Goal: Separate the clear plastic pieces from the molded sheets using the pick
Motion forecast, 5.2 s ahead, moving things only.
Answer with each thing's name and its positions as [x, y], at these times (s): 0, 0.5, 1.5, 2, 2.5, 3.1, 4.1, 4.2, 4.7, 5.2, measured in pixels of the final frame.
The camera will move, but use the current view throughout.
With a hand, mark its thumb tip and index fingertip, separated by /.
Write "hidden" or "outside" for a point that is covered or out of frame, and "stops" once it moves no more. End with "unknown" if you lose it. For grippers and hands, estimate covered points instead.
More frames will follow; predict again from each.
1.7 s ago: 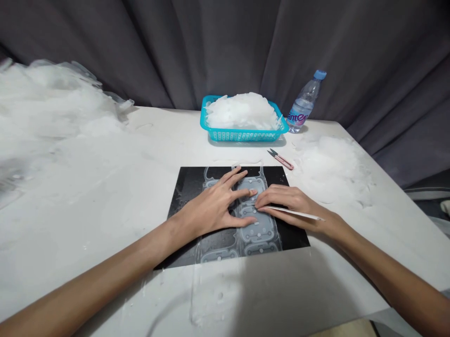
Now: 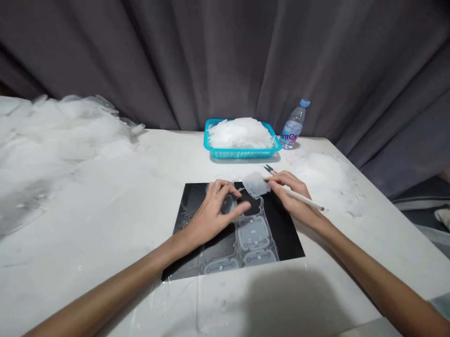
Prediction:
white flat pick: [299, 197] [278, 194] [247, 191] [263, 202] [263, 205] [271, 190] [268, 198] [266, 197] [265, 188] [256, 168]
clear square plastic piece: [256, 184] [239, 212] [242, 211] [236, 208] [234, 210] [241, 214] [238, 205] [237, 205] [235, 200] [235, 135]
left hand: [246, 205]/[241, 197] [243, 203]/[240, 202] [238, 208]/[235, 216] [234, 198]/[230, 202] [242, 202]/[241, 203] [242, 212]/[245, 205] [234, 190]/[232, 197] [233, 188]/[231, 197] [235, 189]/[234, 195] [230, 225]/[235, 208]
right hand: [271, 183]/[265, 185] [252, 186]/[245, 194] [247, 182]/[249, 187] [248, 200]/[243, 199] [247, 201]/[243, 203] [263, 189]/[258, 188] [246, 193]/[247, 194] [245, 192]/[247, 193] [245, 190]/[242, 187] [243, 125]/[247, 129]

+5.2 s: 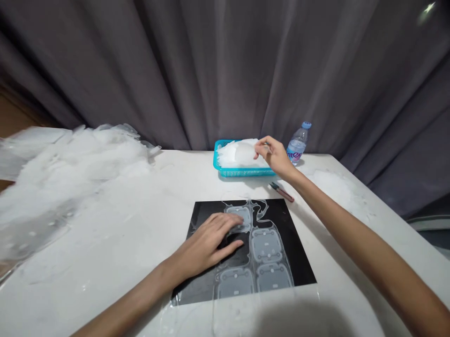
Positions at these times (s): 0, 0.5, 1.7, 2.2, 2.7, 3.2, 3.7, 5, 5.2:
white flat pick: [266, 187] [258, 169] [277, 230] [276, 233] [276, 237] [274, 237] [280, 235] [284, 228] [280, 230]
left hand: [241, 244]/[246, 226] [238, 264]/[248, 237] [234, 264]/[249, 236] [237, 262]/[248, 235] [240, 265]/[247, 237] stops
right hand: [253, 146]/[256, 149] [243, 153]/[241, 162] [252, 237]/[252, 237] [252, 237]/[250, 237] [253, 239]/[249, 240] [252, 238]/[248, 239] [257, 236]/[253, 239] stops

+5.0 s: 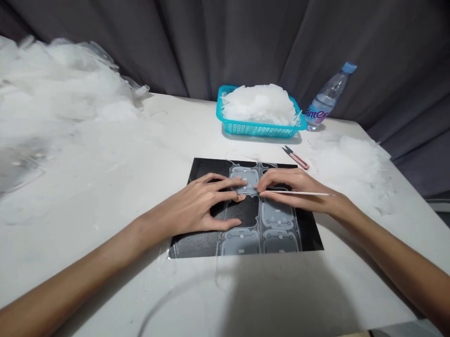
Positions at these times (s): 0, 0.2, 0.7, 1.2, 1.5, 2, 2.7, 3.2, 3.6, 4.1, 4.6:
white flat pick: [295, 193] [289, 195] [285, 218] [276, 213] [278, 216] [276, 215] [285, 192] [296, 179] [276, 225] [279, 205] [264, 172]
clear molded plastic sheet: [259, 220] [260, 220] [260, 221] [260, 220] [262, 222] [261, 220] [259, 219] [253, 208] [251, 212] [252, 209] [251, 208]
clear square plastic piece: [244, 180] [244, 180] [244, 177] [241, 177] [242, 177] [242, 172] [240, 173] [246, 164] [240, 182] [239, 187] [232, 177]
left hand: [239, 224]/[245, 199] [239, 223]/[245, 199] [238, 207]/[240, 196] [242, 188]/[227, 200] [244, 191]/[241, 195] [243, 187]/[218, 185] [240, 190]/[226, 185] [236, 188]/[223, 190] [232, 176]/[226, 185] [238, 189]/[231, 179] [230, 177]/[223, 175]
right hand: [265, 196]/[261, 198] [261, 197]/[257, 199] [251, 197]/[243, 190] [248, 194]/[246, 192] [248, 195]/[247, 193] [251, 190]/[249, 188] [256, 175]/[254, 178] [260, 163]/[260, 169] [245, 202]/[241, 199] [255, 170]/[236, 166] [246, 169]/[253, 164]

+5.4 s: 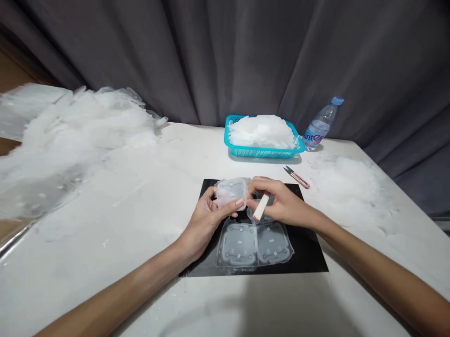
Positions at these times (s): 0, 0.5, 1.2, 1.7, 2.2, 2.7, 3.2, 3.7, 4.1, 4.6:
white flat pick: [261, 207] [261, 197] [269, 200] [269, 199] [262, 190] [254, 196] [250, 203] [249, 210] [252, 200] [249, 206]
clear square plastic piece: [231, 194] [237, 202] [238, 196] [239, 193] [236, 186] [239, 184] [235, 189] [223, 185] [226, 185] [227, 186]
left hand: [245, 200]/[233, 194] [250, 209]/[238, 202] [247, 208]/[241, 198] [245, 204]/[235, 193] [237, 202]/[221, 182] [234, 190]/[236, 189] [239, 190]/[231, 191] [226, 176]/[222, 181] [230, 172]/[222, 174] [237, 187]/[218, 183]
right hand: [249, 202]/[254, 204] [258, 194]/[260, 196] [253, 202]/[261, 203] [252, 200]/[260, 203] [254, 184]/[251, 184] [251, 187]/[249, 184] [245, 190]/[244, 186] [250, 192]/[242, 189] [251, 184]/[245, 180] [234, 196]/[242, 190]

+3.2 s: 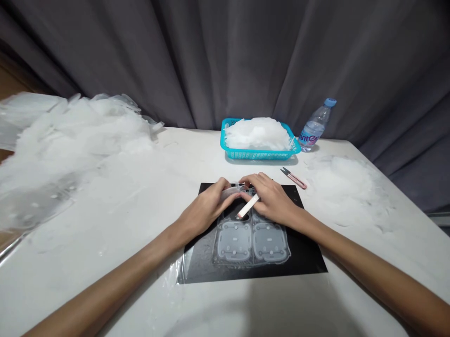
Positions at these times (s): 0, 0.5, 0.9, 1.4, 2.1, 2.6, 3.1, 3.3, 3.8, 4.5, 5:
white flat pick: [248, 206] [247, 213] [250, 203] [247, 210] [247, 213] [252, 197] [257, 195] [255, 200] [256, 177] [269, 230] [346, 155]
clear molded plastic sheet: [252, 227] [253, 229] [253, 228] [253, 229] [253, 229] [253, 226] [269, 227] [270, 229] [267, 213] [266, 224] [266, 214]
clear square plastic piece: [233, 193] [220, 190] [223, 190] [224, 190] [227, 190] [229, 192] [228, 198] [226, 202] [230, 225] [233, 206] [311, 154]
left hand: [236, 194]/[228, 195] [223, 180]/[220, 185] [227, 177]/[220, 178] [235, 190]/[216, 187] [235, 184]/[223, 191] [240, 199]/[221, 193] [237, 196]/[237, 199] [239, 199]/[236, 204] [238, 229]/[233, 227] [242, 216]/[247, 214] [263, 236]/[267, 208]
right hand: [243, 194]/[242, 189] [248, 195]/[239, 193] [248, 188]/[243, 184] [232, 200]/[240, 194] [231, 205]/[242, 204] [256, 182]/[255, 187] [244, 194]/[243, 187] [241, 198]/[241, 200] [254, 168]/[253, 172] [248, 217]/[251, 211] [329, 151]/[334, 150]

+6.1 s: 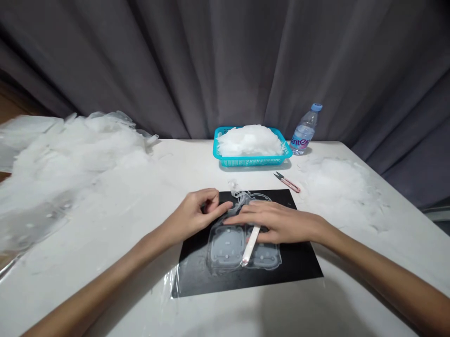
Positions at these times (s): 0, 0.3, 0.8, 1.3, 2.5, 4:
white flat pick: [251, 243] [283, 244] [303, 224] [307, 230] [298, 232] [294, 213]
left hand: [231, 207]/[217, 220] [247, 240]/[250, 212] [262, 245]/[269, 219] [266, 248]/[267, 215] unknown
right hand: [253, 235]/[231, 224] [266, 229]/[267, 230] [276, 222]/[275, 225] [278, 230]/[272, 233] [272, 229]/[268, 230] [270, 203]/[267, 208]

